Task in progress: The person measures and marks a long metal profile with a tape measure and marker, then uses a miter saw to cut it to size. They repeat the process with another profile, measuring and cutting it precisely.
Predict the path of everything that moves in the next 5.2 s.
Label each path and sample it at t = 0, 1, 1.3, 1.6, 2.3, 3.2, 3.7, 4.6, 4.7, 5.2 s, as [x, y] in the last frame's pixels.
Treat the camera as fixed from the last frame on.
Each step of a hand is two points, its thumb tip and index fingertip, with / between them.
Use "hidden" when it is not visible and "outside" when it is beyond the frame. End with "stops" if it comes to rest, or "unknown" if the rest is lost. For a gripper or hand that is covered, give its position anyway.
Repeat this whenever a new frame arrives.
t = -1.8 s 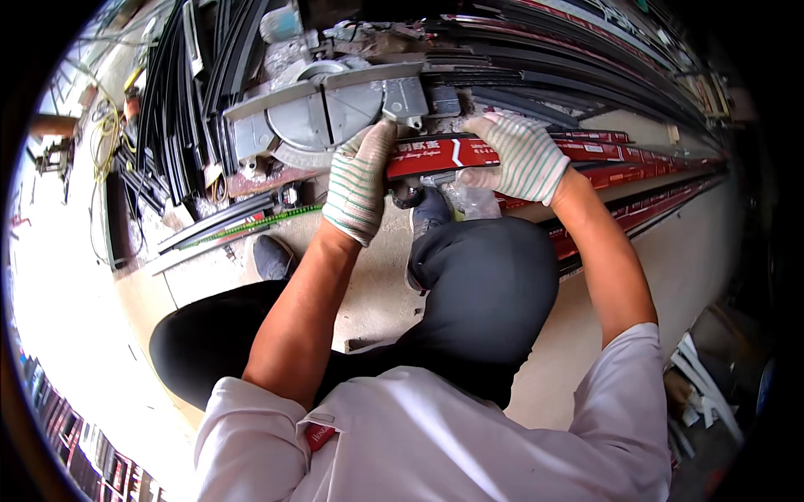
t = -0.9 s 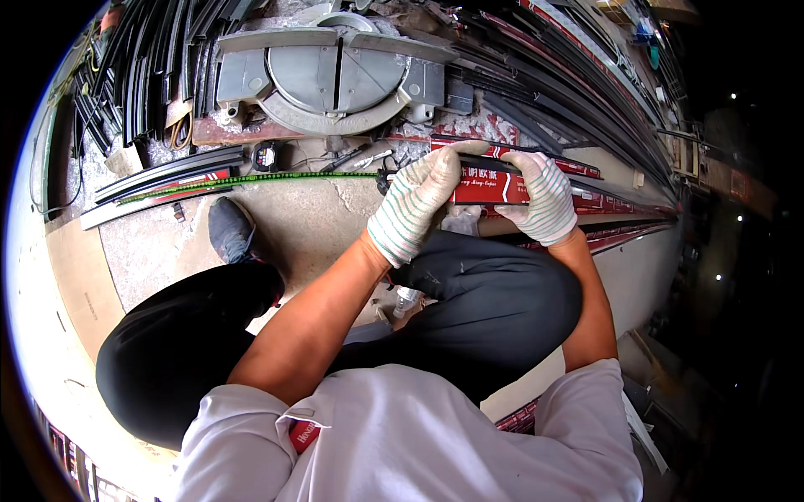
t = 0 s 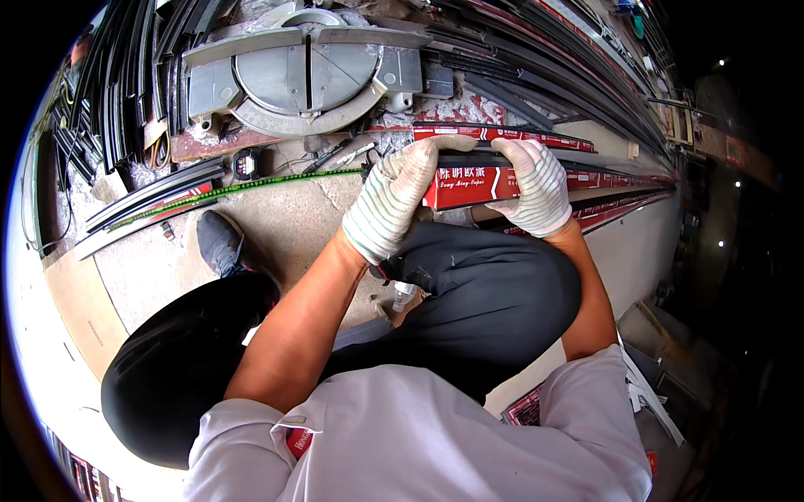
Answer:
long black metal profile with red film: [500, 181] [491, 154] [464, 151] [525, 177] [520, 135] [456, 123] [416, 87] [480, 79] [485, 81] [474, 75]
left hand: [427, 137]/[469, 148] [390, 169]/[386, 141] [323, 160]/[316, 141] [155, 218]/[155, 206] [116, 195]/[120, 187] [118, 204]/[126, 189] [220, 108]/[213, 108] [281, 78]/[281, 70] [287, 76]/[285, 70] [266, 74]/[264, 67]
right hand: [477, 200]/[497, 143] [402, 187]/[416, 144] [514, 152]/[543, 144] [568, 169]/[554, 161] [572, 129]/[560, 123] [531, 116]/[513, 113] [490, 91]/[514, 88] [421, 83]/[421, 68] [425, 84]/[425, 69] [415, 73]/[414, 63]

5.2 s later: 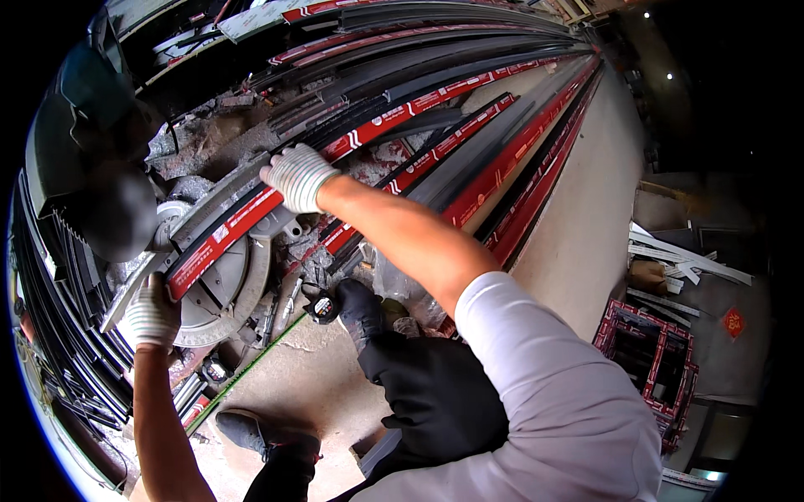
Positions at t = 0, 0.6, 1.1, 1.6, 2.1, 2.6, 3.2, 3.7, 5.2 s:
long black metal profile with red film: [342, 144] [281, 186] [293, 175] [297, 168] [292, 174] [295, 176] [295, 177] [291, 185] [293, 173]
left hand: [169, 289]/[163, 283] [186, 294]/[157, 289] [197, 275]/[182, 272] [201, 265]/[187, 264] [202, 270]/[184, 265] [202, 274]/[177, 254] [201, 271]/[180, 260] [195, 280]/[181, 267] [205, 264]/[187, 271]
right hand: [285, 191]/[278, 179] [307, 170]/[293, 157] [326, 157]/[313, 140] [324, 158]/[314, 137] [307, 167]/[302, 146] [313, 171]/[303, 147] [312, 174]/[304, 147] [309, 185]/[300, 158] [313, 163]/[300, 147]

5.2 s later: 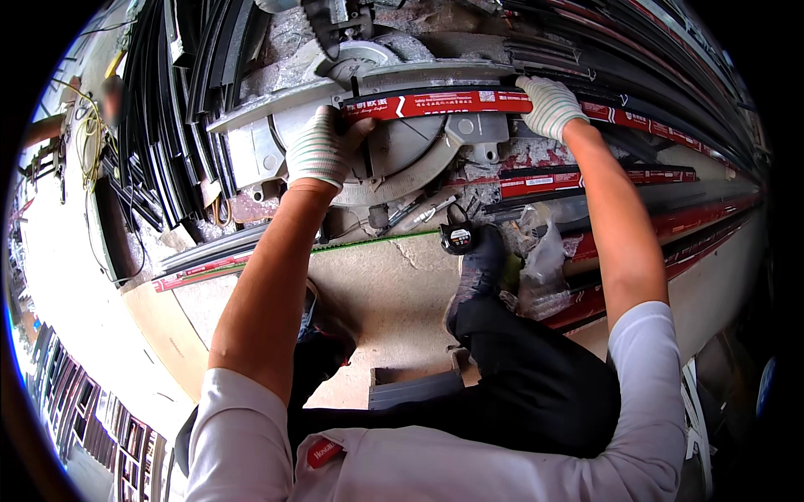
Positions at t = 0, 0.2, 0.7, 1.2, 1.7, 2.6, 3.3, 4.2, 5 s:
long black metal profile with red film: [510, 100] [511, 97] [513, 97] [513, 98] [501, 97] [500, 96] [500, 94] [489, 99] [478, 97]
right hand: [527, 104]/[520, 81] [529, 101]/[522, 80] [531, 103]/[526, 79] [525, 106]/[524, 82] [508, 106]/[510, 75] [483, 112]/[500, 46] [478, 108]/[494, 53] [471, 86]/[512, 86] [482, 89]/[509, 64]

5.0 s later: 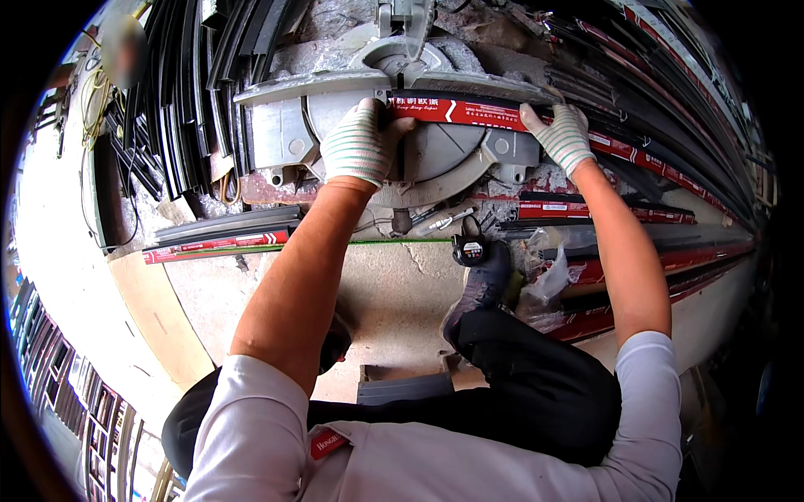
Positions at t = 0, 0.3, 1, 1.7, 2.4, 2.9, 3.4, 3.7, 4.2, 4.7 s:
long black metal profile with red film: [518, 118] [520, 120] [504, 115] [505, 112] [508, 113] [502, 110] [607, 143] [655, 169] [653, 170] [605, 142]
miter saw head with teal handle: hidden hidden hidden outside outside [581, 62] [467, 50] [511, 58] [512, 78] [535, 74]
right hand: [521, 110]/[549, 90] [517, 109]/[545, 98] [497, 101]/[525, 79] [510, 105]/[538, 101] [509, 104]/[537, 101] [505, 102]/[536, 93] [515, 104]/[535, 82] [533, 112]/[552, 90] [533, 117]/[553, 96] [509, 100]/[525, 91]

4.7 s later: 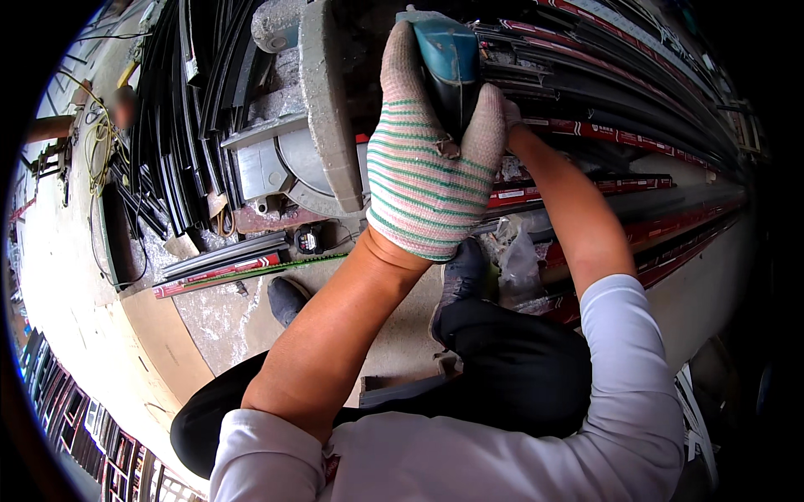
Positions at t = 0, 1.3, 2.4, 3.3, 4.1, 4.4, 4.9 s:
miter saw head with teal handle: [392, 78] [388, 94] [384, 104] [387, 104] [390, 108] [388, 111] [387, 117]
left hand: [493, 106]/[411, 31] [479, 137]/[409, 62] [474, 154]/[407, 80] [473, 157]/[407, 83] [476, 165]/[407, 89] [471, 172]/[406, 99] [473, 180]/[401, 106]

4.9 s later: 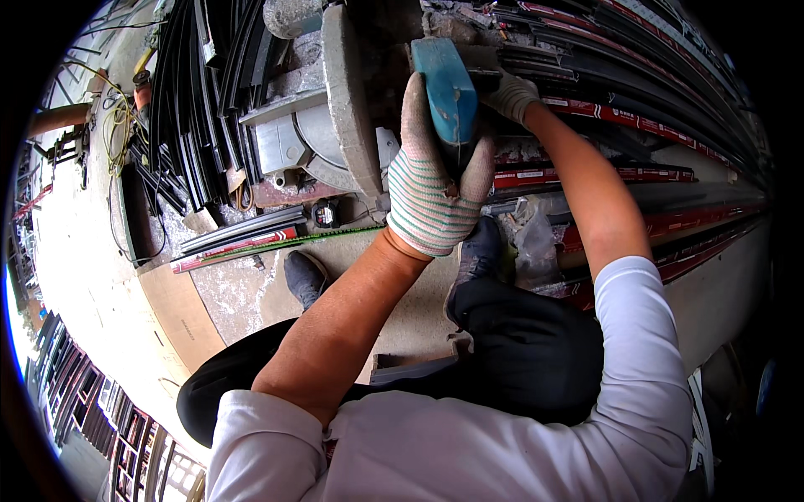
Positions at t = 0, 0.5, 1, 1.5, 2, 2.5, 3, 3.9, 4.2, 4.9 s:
long black metal profile with red film: [559, 105] [560, 105] [561, 106] [562, 105] [564, 106] [564, 105] [552, 103] [474, 107] [471, 109] [482, 119]
miter saw head with teal handle: [401, 87] [403, 92] [404, 94] [404, 97] [405, 104] [404, 112] [392, 86] [373, 12] [347, 14] hidden
left hand: [486, 149]/[412, 74] [481, 155]/[417, 81] [477, 159]/[416, 87] [478, 160]/[417, 89] [473, 170]/[415, 98] [465, 175]/[416, 112] [475, 140]/[407, 64] outside outside [554, 30]/[565, 5]
right hand: [468, 91]/[489, 71] [468, 90]/[489, 70] [467, 90]/[487, 70] [468, 90]/[488, 69] [468, 90]/[488, 69] [468, 90]/[487, 70] [459, 90]/[479, 69] [466, 97]/[493, 88] [467, 99]/[493, 88] [484, 109]/[509, 96]

